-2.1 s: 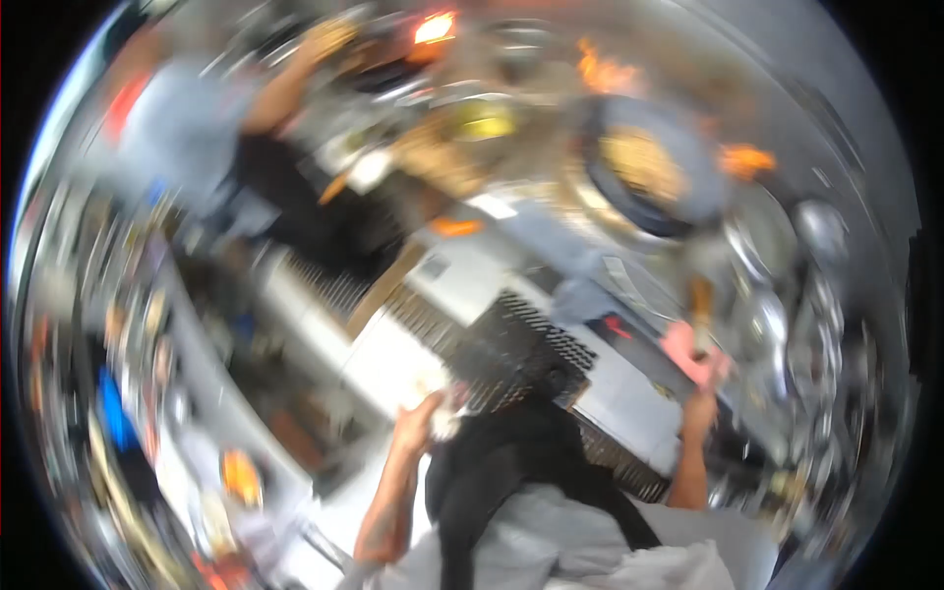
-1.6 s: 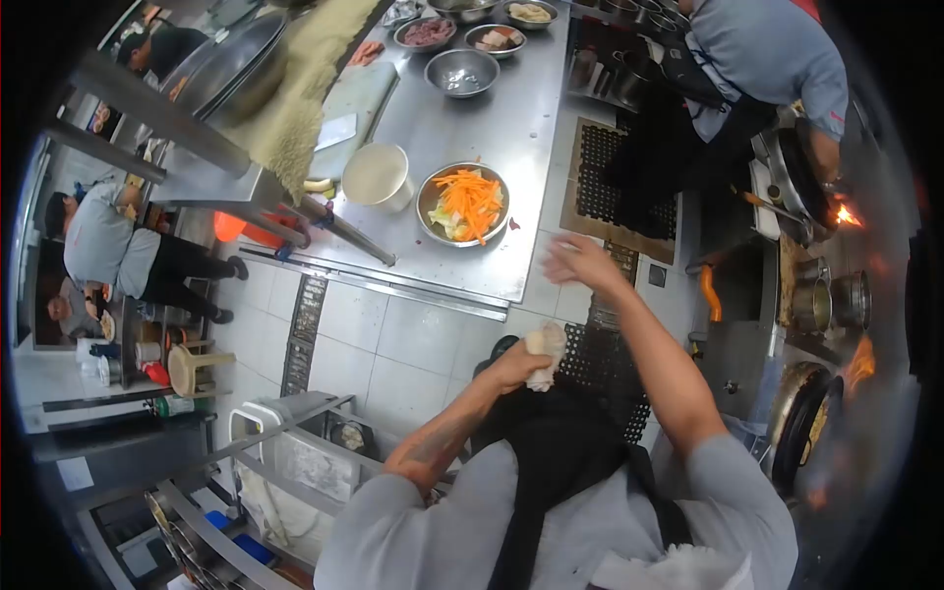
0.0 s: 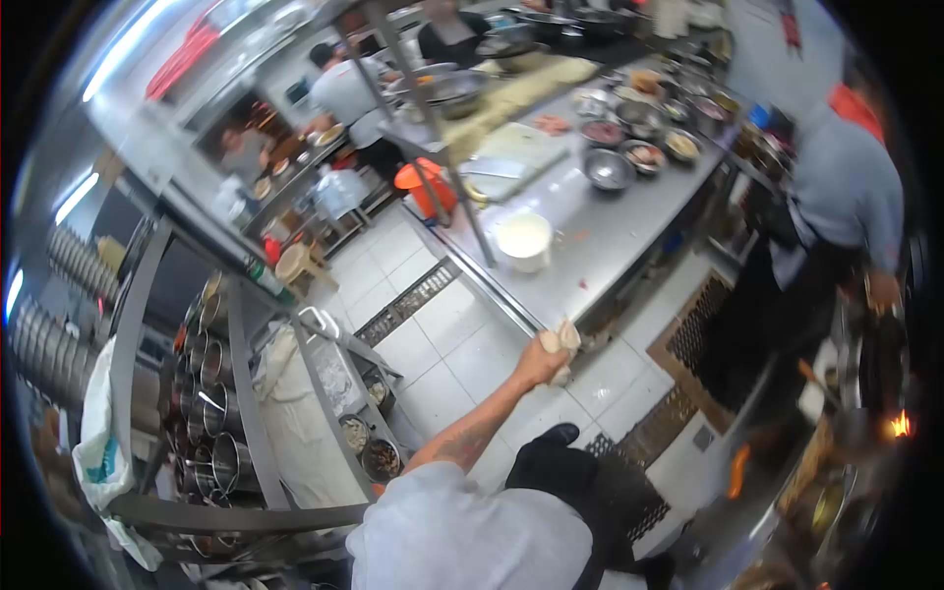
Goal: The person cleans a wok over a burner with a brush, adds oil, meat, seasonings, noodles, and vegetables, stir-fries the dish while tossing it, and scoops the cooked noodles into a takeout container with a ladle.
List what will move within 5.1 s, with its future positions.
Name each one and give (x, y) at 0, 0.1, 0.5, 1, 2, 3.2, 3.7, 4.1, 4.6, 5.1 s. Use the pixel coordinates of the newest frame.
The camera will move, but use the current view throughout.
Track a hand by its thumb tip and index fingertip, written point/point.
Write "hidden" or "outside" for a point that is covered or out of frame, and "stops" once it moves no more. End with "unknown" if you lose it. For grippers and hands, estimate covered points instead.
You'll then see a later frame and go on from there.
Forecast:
white cloth: hidden hidden (535, 350) (662, 366) outside outside outside outside outside outside
small steel bowl: hidden hidden (617, 234) (573, 188) (573, 188) hidden hidden hidden hidden hidden

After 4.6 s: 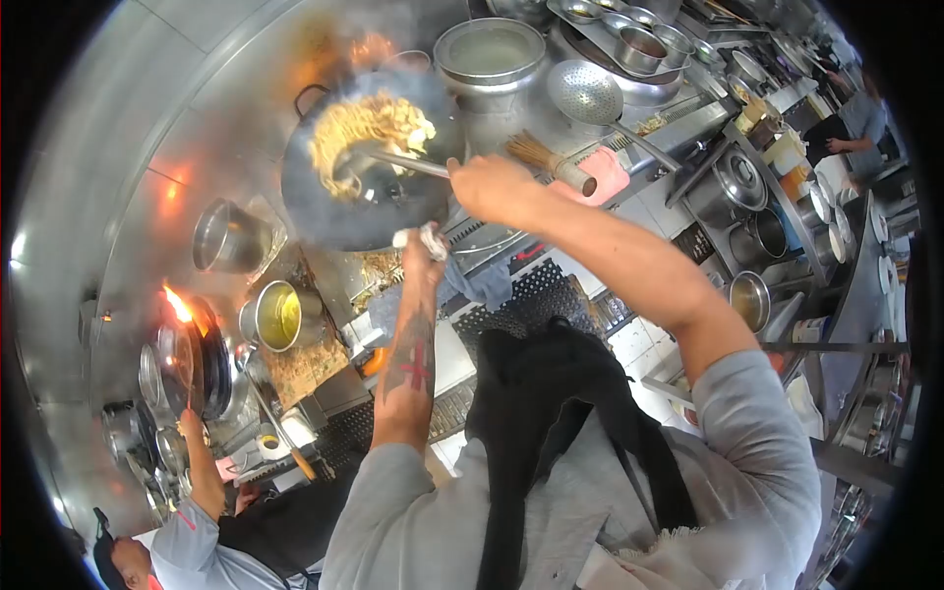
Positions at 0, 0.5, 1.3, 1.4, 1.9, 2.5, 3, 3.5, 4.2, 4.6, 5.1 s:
black wok: (372, 159) (362, 166) (362, 166) (366, 165) (375, 184) (370, 170) (379, 184) (369, 156) stops
long-handled steel ladle: (413, 164) (446, 149) (423, 169) (427, 166) (466, 167) (435, 157) (398, 168) (476, 139) (627, 10) (600, 4) (477, 46)
white cloth: (426, 240) (393, 215) (393, 214) (397, 213) (397, 246) (403, 236) (430, 262) (393, 218) (411, 254) (416, 247) (409, 226)
noodles: (366, 136) (354, 171) (361, 173) (371, 164) (367, 167) (350, 134) (340, 127) (375, 161) stops
left hand: (414, 226)/(425, 223) (380, 202)/(386, 201) (377, 200)/(385, 197) (379, 197)/(387, 195) (380, 217)/(390, 215) (392, 226)/(401, 223) (415, 240)/(422, 236) (380, 205)/(393, 201) (408, 250)/(407, 242) (402, 239)/(412, 230) (382, 217)/(404, 205)
right hand: (472, 191)/(468, 181) (560, 154)/(532, 125) (529, 224)/(523, 191) (518, 238)/(514, 206) (579, 177)/(540, 155) (552, 151)/(503, 133) (497, 201)/(471, 173) (536, 211)/(530, 194) (634, 35)/(633, 40) (633, 25)/(628, 29) (548, 109)/(541, 85)

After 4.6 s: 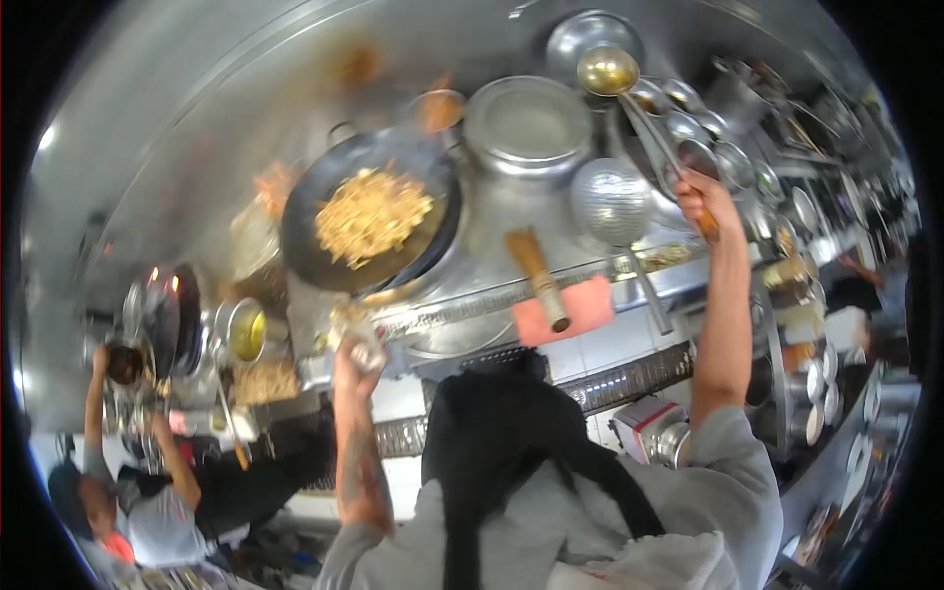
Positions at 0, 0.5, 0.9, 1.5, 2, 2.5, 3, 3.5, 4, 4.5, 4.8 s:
black wok: (367, 211) (367, 211) (367, 211) (367, 211) (367, 211) (365, 214) (353, 268) (365, 237) (355, 251) (359, 218) (347, 223)
long-handled steel ladle: (652, 136) (469, 174) (732, 155) (764, 166) (744, 147) (410, 211) (368, 366) (343, 294) (363, 338) (356, 312) (399, 274)
white cloth: (363, 345) (363, 321) (358, 354) (362, 349) (362, 334) (372, 292) (346, 367) (371, 331) (349, 332) (363, 308) (347, 331)
noodles: (372, 215) (372, 215) (372, 215) (372, 215) (372, 215) (368, 214) (323, 267) (311, 193) (331, 255) (339, 217) (346, 223)
left hand: (351, 336)/(365, 324) (342, 304)/(364, 299) (343, 340)/(367, 332) (342, 334)/(361, 325) (341, 321)/(366, 312) (362, 273)/(367, 274) (332, 328)/(337, 333) (362, 316)/(372, 315) (332, 304)/(341, 309) (357, 290)/(362, 294) (335, 310)/(348, 314)
right hand: (682, 171)/(676, 173) (521, 271)/(530, 232) (722, 193)/(722, 191) (765, 174)/(767, 181) (766, 192)/(761, 192) (442, 278)/(448, 245) (452, 431)/(430, 377) (421, 363)/(400, 318) (432, 383)/(414, 348) (425, 409)/(423, 373) (438, 349)/(447, 319)

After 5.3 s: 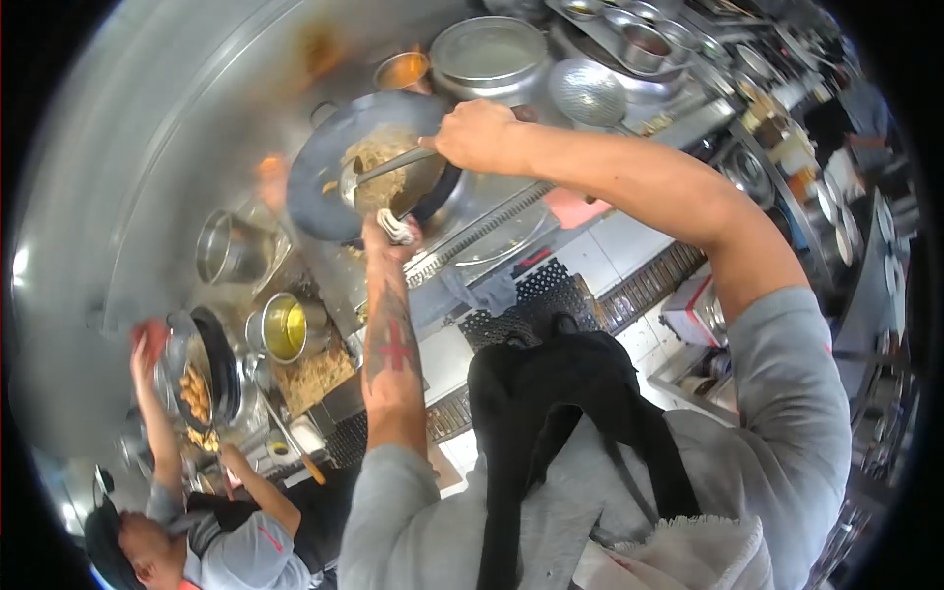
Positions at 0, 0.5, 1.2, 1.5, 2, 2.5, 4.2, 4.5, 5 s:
long-handled steel ladle: (401, 161) (433, 200) (428, 174) (460, 195) (569, 166) stops
white cloth: (394, 226) (392, 232) (432, 280) (401, 226) (557, 141) (653, 93) (661, 92) (657, 156) (598, 347)
noodles: (379, 165) (382, 192) (339, 138) (374, 178) (374, 170) stops
handful of green scallions: hidden hidden hidden hidden (717, 46) (717, 46) (726, 14) outside (339, 26)
left hand: (379, 210)/(399, 206) (384, 219)/(398, 217) (417, 256)/(428, 250) (388, 213)/(399, 210) (555, 132)/(547, 123) (657, 90)/(647, 90) (671, 91)/(657, 98) (669, 157)/(655, 147) (618, 348)/(585, 327)
right hand: (452, 151)/(446, 144) (512, 210)/(509, 204) (501, 227)/(484, 194) (523, 268)/(519, 237) (631, 213)/(629, 191) (756, 65)/(751, 58) (726, 16)/(723, 15) outside outside

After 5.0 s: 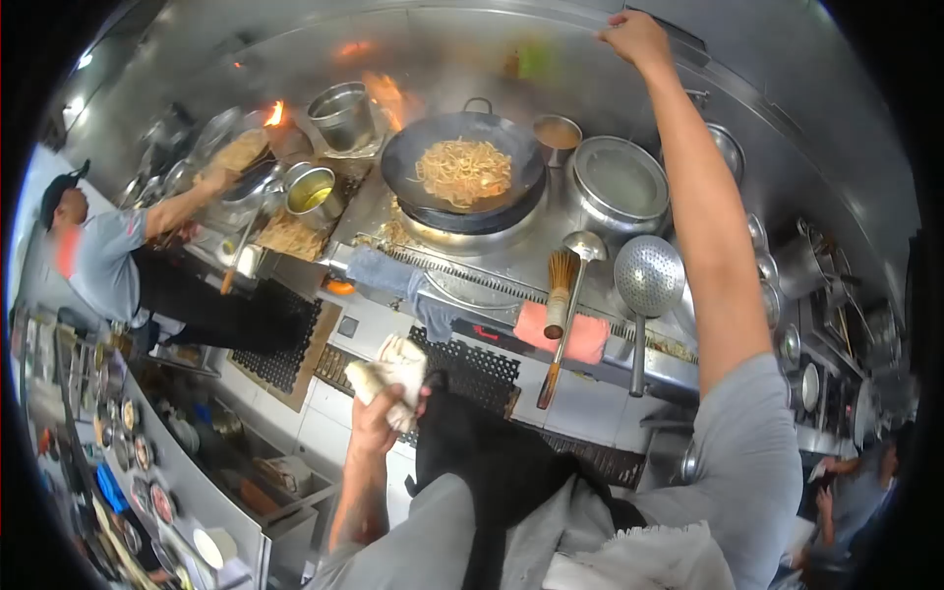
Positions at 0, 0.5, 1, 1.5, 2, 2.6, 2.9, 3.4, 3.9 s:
black wok: (462, 167) (462, 167) (462, 167) (462, 167) (458, 173) (434, 196) (462, 174) stops
long-handled steel ladle: (569, 313) (579, 285) (324, 198) (352, 188) (483, 170) (481, 233) (449, 193) (460, 207) (509, 199)
white cloth: (391, 378) (282, 299) (263, 336) (276, 360) (398, 239) (377, 245) (415, 257) (403, 210) (419, 214)
noodles: (463, 171) (463, 171) (463, 171) (463, 171) (463, 171) (438, 185) (459, 156) (428, 182) (444, 144)
handful of green scallions: (531, 60) (457, 156) (457, 156) (457, 156) (454, 171) (450, 190) (449, 200) hidden hidden
left hand: (396, 391)/(403, 363) (280, 304)/(297, 290) (265, 328)/(275, 325) (278, 353)/(287, 350) (396, 220)/(418, 231) (390, 211)/(393, 216) (421, 242)/(428, 246) (400, 192)/(404, 195) (423, 197)/(426, 203)
right hand: (600, 37)/(618, 39) (516, 357)/(518, 371) (322, 240)/(327, 245) (352, 209)/(344, 215) (458, 195)/(461, 205) (480, 285)/(490, 249) (439, 241)/(450, 222) (450, 234)/(452, 222) (501, 260)/(501, 218)

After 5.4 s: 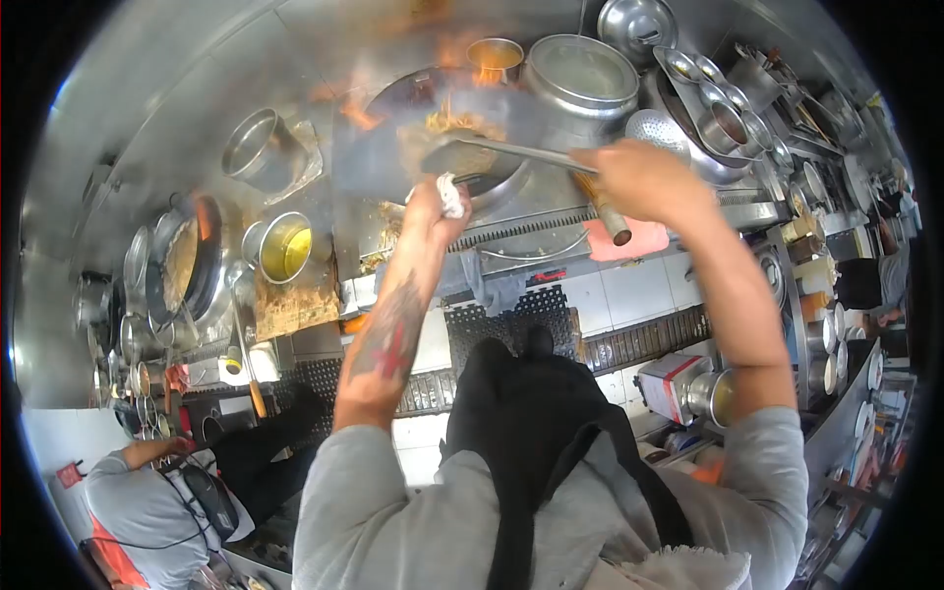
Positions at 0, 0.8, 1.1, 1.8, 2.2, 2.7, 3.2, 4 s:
black wok: (440, 136) (441, 160) (436, 138) (432, 129) (432, 129) (432, 129) (435, 128) (436, 137)
long-handled steel ladle: (524, 152) (529, 164) (493, 139) (613, 103) (567, 27) (560, 43) (568, 55) (483, 147)
white cloth: (447, 196) (463, 258) (466, 233) (442, 226) (375, 241) (390, 237) (452, 189) (473, 226)
noodles: (447, 140) (419, 94) (436, 112) (432, 130) (432, 130) (432, 130) (434, 130) (431, 118)
left hand: (438, 175)/(449, 173) (457, 235)/(464, 232) (462, 213)/(472, 213) (428, 207)/(441, 206) (370, 241)/(384, 219) (376, 220)/(405, 217) (446, 167)/(456, 170) (470, 205)/(478, 203)
right hand: (613, 180)/(578, 150) (614, 188)/(601, 176) (555, 186)/(543, 171) (612, 157)/(617, 154) (580, 31)/(578, 29) (561, 31)/(565, 29) (588, 135)/(595, 113) (557, 184)/(527, 160)

